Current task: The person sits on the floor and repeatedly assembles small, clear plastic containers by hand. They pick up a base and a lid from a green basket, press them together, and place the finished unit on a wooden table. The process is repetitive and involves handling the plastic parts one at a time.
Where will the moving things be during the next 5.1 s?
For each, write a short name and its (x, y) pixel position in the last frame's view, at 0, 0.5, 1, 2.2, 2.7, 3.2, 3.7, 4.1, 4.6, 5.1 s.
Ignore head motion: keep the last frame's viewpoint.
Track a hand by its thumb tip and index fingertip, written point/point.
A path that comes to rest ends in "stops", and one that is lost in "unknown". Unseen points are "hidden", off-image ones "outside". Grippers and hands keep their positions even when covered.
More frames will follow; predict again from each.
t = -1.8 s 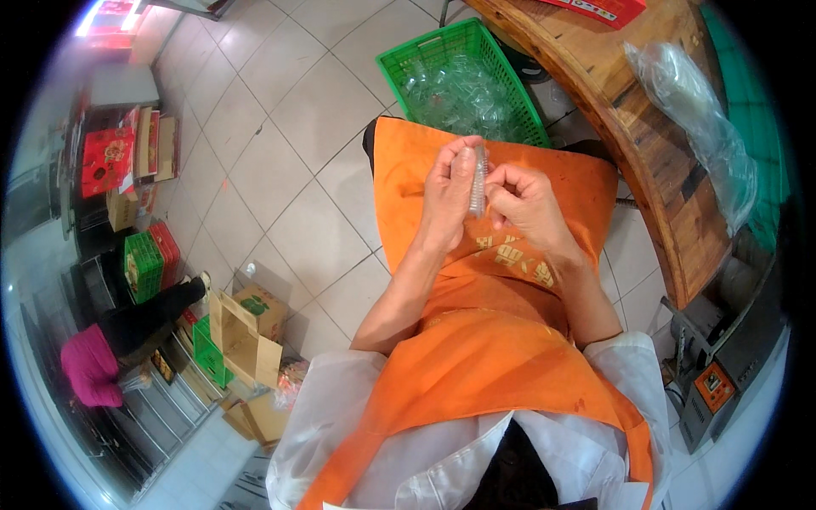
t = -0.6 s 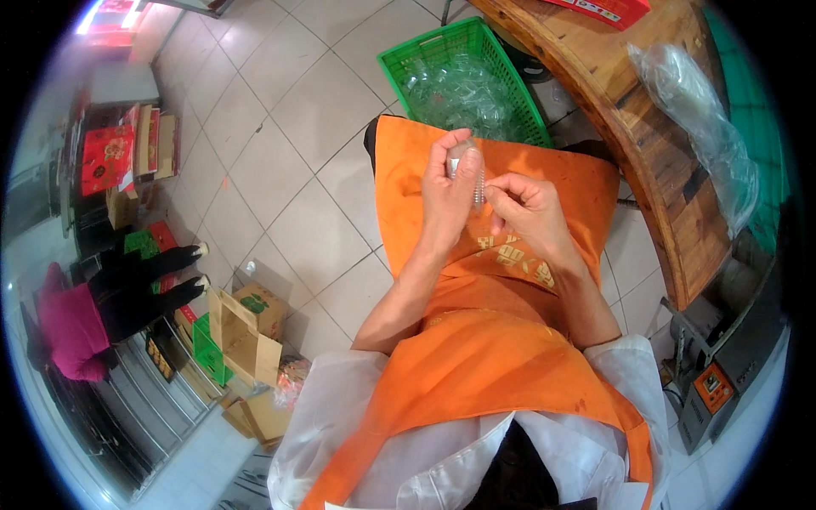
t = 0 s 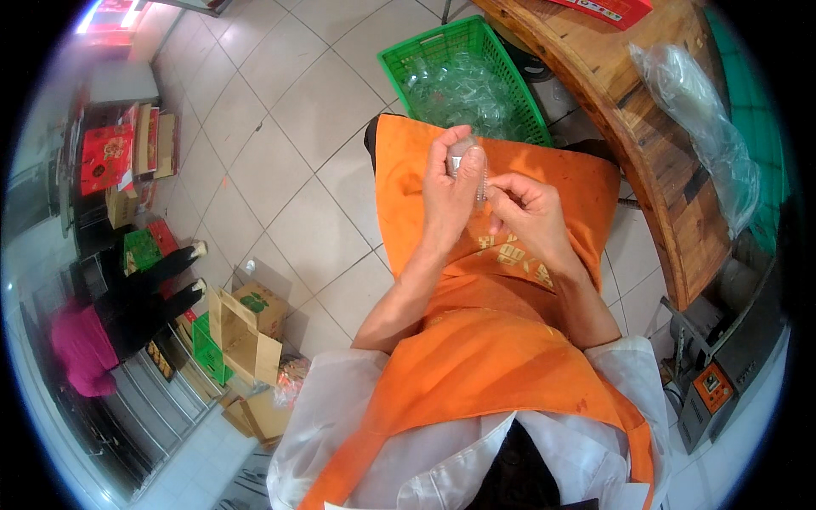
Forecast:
stack of clear plastic trays: (471, 171) (480, 176) (465, 170) (467, 170) (470, 171) (469, 170) (470, 171) (483, 179) (446, 166) (470, 172)
left hand: (478, 150)/(468, 135) (474, 148)/(481, 140) (450, 140)/(454, 134) (476, 148)/(463, 132) (475, 153)/(468, 135) (473, 154)/(462, 134) (474, 155)/(465, 136) (469, 148)/(488, 142) (421, 134)/(445, 131) (447, 143)/(463, 135)
right hand: (492, 194)/(482, 192) (498, 193)/(490, 197) (513, 131)/(511, 127) (487, 189)/(479, 189) (489, 192)/(480, 192) (489, 193)/(480, 190) (491, 194)/(482, 193) (493, 189)/(488, 197) (527, 127)/(527, 128) (485, 185)/(474, 187)

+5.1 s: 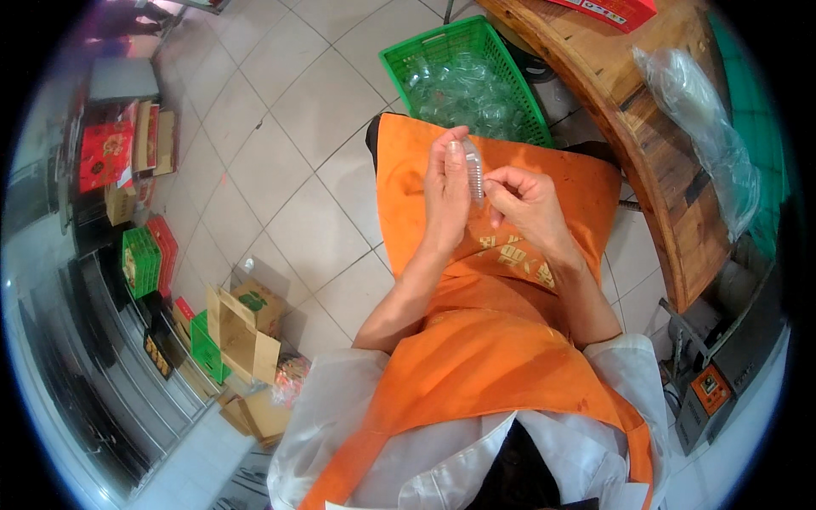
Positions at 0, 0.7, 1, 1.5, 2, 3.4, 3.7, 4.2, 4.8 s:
stack of clear plastic trays: (472, 172) (476, 175) (478, 177) (478, 177) (456, 166) (452, 168) (462, 170) (472, 174) (476, 177)
clear plastic tray: hidden hidden hidden hidden hidden (492, 150) (478, 107) hidden hidden
left hand: (449, 143)/(465, 135) (465, 149)/(476, 139) (461, 148)/(478, 141) (464, 148)/(479, 141) (439, 137)/(448, 128) (443, 142)/(451, 134) (444, 139)/(459, 133) (470, 147)/(468, 135) (458, 146)/(473, 140)
right hand: (486, 185)/(476, 188) (487, 184)/(479, 190) (487, 185)/(481, 191) (487, 187)/(482, 193) (522, 124)/(522, 119) (514, 166)/(510, 169) (518, 128)/(518, 122) (489, 189)/(482, 193) (502, 176)/(500, 181)

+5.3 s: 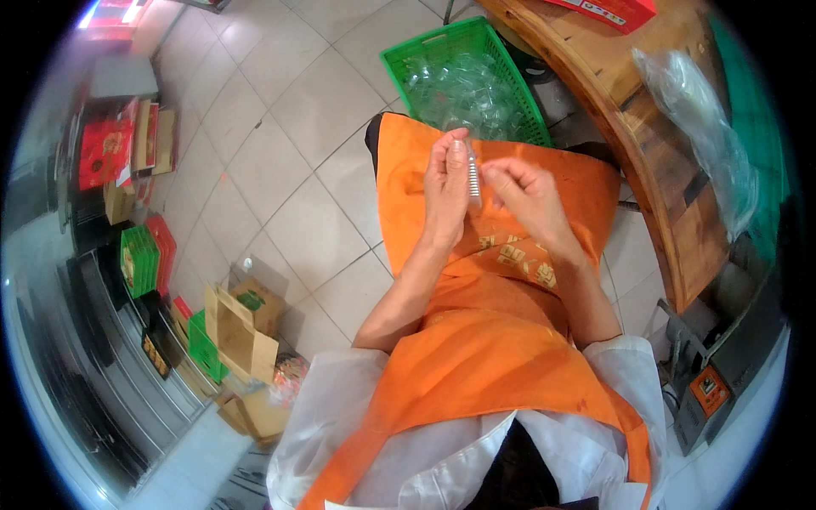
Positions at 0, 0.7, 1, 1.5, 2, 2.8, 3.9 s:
stack of clear plastic trays: (471, 173) (481, 174) (484, 176) (478, 177) (468, 171) (448, 165) (480, 174)
left hand: (454, 142)/(467, 135) (470, 143)/(483, 137) (469, 143)/(489, 140) (457, 141)/(473, 135) (457, 141)/(463, 132) (435, 137)/(454, 129) (467, 146)/(483, 139)
right hand: (497, 167)/(490, 167) (494, 184)/(487, 190) (494, 184)/(488, 191) (504, 178)/(501, 181) (489, 177)/(480, 180) (511, 164)/(507, 169) (493, 185)/(485, 191)

